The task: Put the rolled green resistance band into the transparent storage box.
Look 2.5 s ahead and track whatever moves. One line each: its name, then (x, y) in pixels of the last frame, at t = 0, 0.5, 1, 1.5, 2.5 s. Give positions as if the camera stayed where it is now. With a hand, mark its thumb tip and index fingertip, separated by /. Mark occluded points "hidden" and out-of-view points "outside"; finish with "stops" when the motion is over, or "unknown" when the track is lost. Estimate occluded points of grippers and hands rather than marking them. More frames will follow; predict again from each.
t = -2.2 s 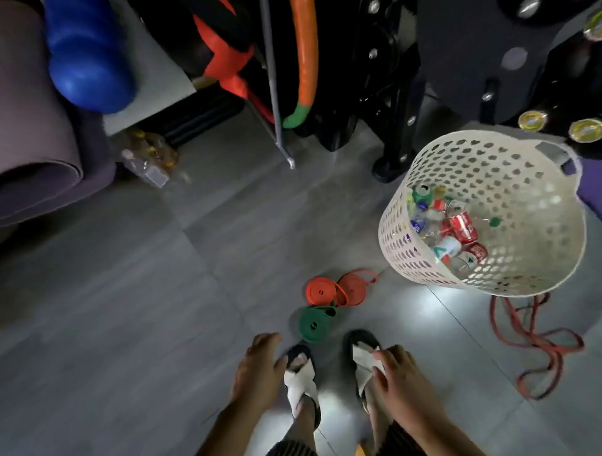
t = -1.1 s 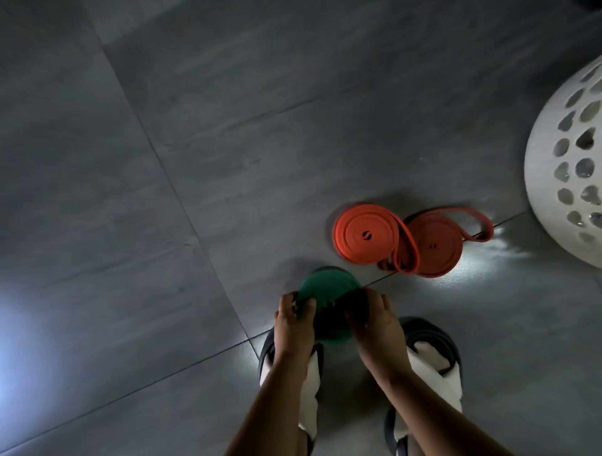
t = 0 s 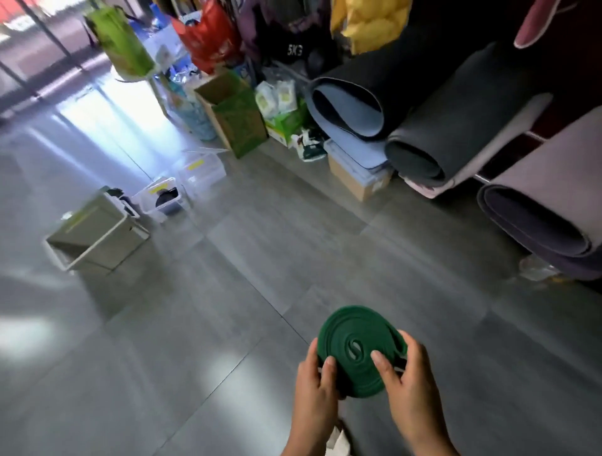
rolled green resistance band: (357, 351) (242, 206) (157, 151) (142, 120) (203, 176)
left hand: (331, 359)/(344, 338) (222, 215)/(218, 197) (140, 161)/(138, 148) (128, 126)/(125, 125) (199, 180)/(196, 180)
right hand: (369, 350)/(391, 326) (256, 202)/(267, 191) (166, 149)/(180, 143) (150, 119)/(159, 116) (207, 174)/(213, 170)

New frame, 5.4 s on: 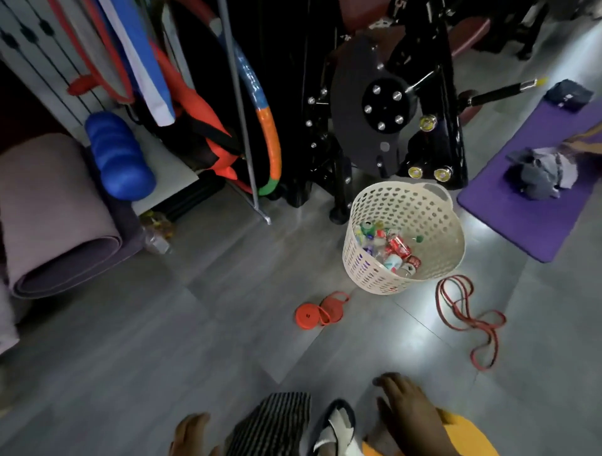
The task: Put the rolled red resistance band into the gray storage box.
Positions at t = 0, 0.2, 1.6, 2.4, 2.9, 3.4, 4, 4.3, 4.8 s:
rolled bright red resistance band: (308, 316) (308, 316) (308, 316) (301, 319) (287, 325) stops

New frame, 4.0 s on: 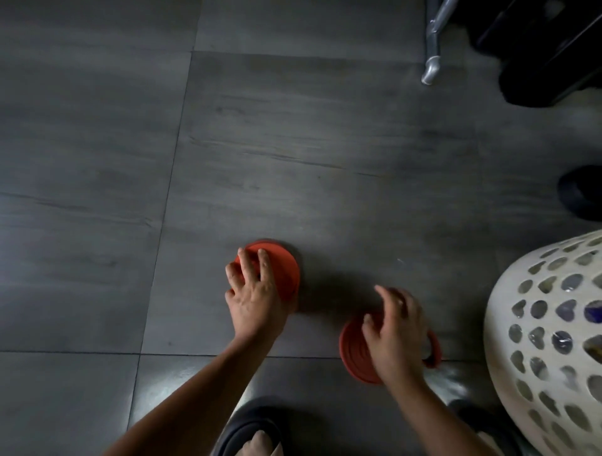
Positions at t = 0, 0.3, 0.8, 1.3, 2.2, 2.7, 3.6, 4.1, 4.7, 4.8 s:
rolled bright red resistance band: (268, 274) (267, 274) (266, 274) (266, 274) (266, 274) (265, 275) (253, 266) (265, 274) (267, 278) (268, 278)
rolled dark red resistance band: (373, 349) (375, 347) (373, 344) (367, 335) (364, 332) (366, 334) (290, 273) (270, 275) stops
left hand: (296, 294)/(257, 244) (297, 289)/(257, 243) (301, 296)/(256, 243) (300, 299)/(254, 246) (289, 301)/(258, 248) (290, 301)/(258, 248) (291, 306)/(237, 251) (283, 326)/(238, 254) (265, 283)/(234, 246) (266, 283)/(235, 246)
right hand: (363, 315)/(373, 292) (369, 349)/(409, 324) (345, 405)/(381, 329) (349, 371)/(389, 314) (341, 381)/(371, 307) (375, 342)/(402, 327) (289, 272)/(309, 265) (277, 267)/(294, 262) (299, 265)/(310, 264) (301, 271)/(309, 272)

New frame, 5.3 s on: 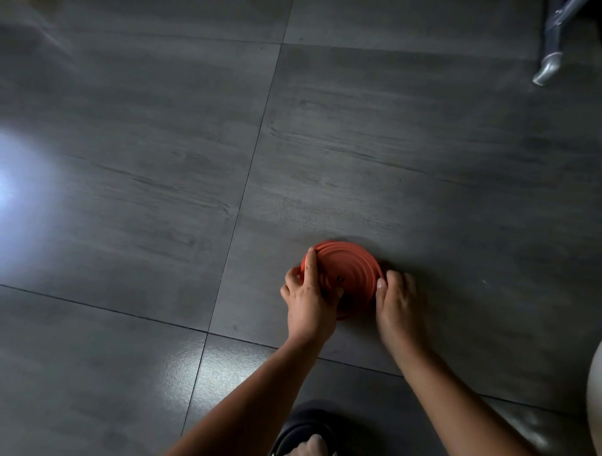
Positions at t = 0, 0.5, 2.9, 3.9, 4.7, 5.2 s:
rolled bright red resistance band: (340, 282) (341, 281) hidden hidden outside outside
rolled dark red resistance band: (341, 279) (342, 277) hidden hidden outside outside

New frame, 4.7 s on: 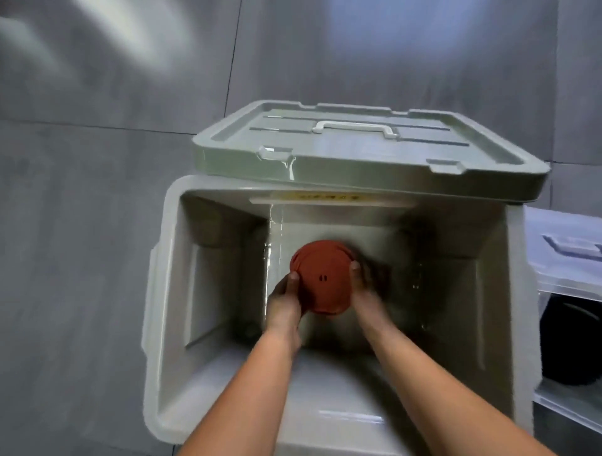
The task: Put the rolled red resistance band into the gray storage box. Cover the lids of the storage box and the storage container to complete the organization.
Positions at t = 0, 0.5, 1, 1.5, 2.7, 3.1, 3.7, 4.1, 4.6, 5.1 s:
gray storage box lid: (362, 146) (362, 146) (362, 146) (357, 136) (318, 324) (278, 313) (275, 274) stops
transparent lid with handle: (567, 249) (567, 249) (567, 249) (567, 249) (567, 249) (567, 249) (567, 249) (598, 269) (591, 330) (559, 337)
left hand: (295, 273)/(301, 271) (317, 271)/(298, 244) (291, 259)/(262, 227) (226, 133)/(221, 138) (187, 311)/(202, 298) (148, 286)/(136, 285) (289, 276)/(245, 214) (582, 284)/(503, 258) (546, 327)/(524, 295) (529, 360)/(511, 322)
right hand: (348, 258)/(345, 262) (359, 269)/(374, 247) (410, 254)/(419, 240) (511, 148)/(495, 170) (498, 330)/(461, 327) (462, 324)/(470, 298) (579, 291)/outside outside outside outside

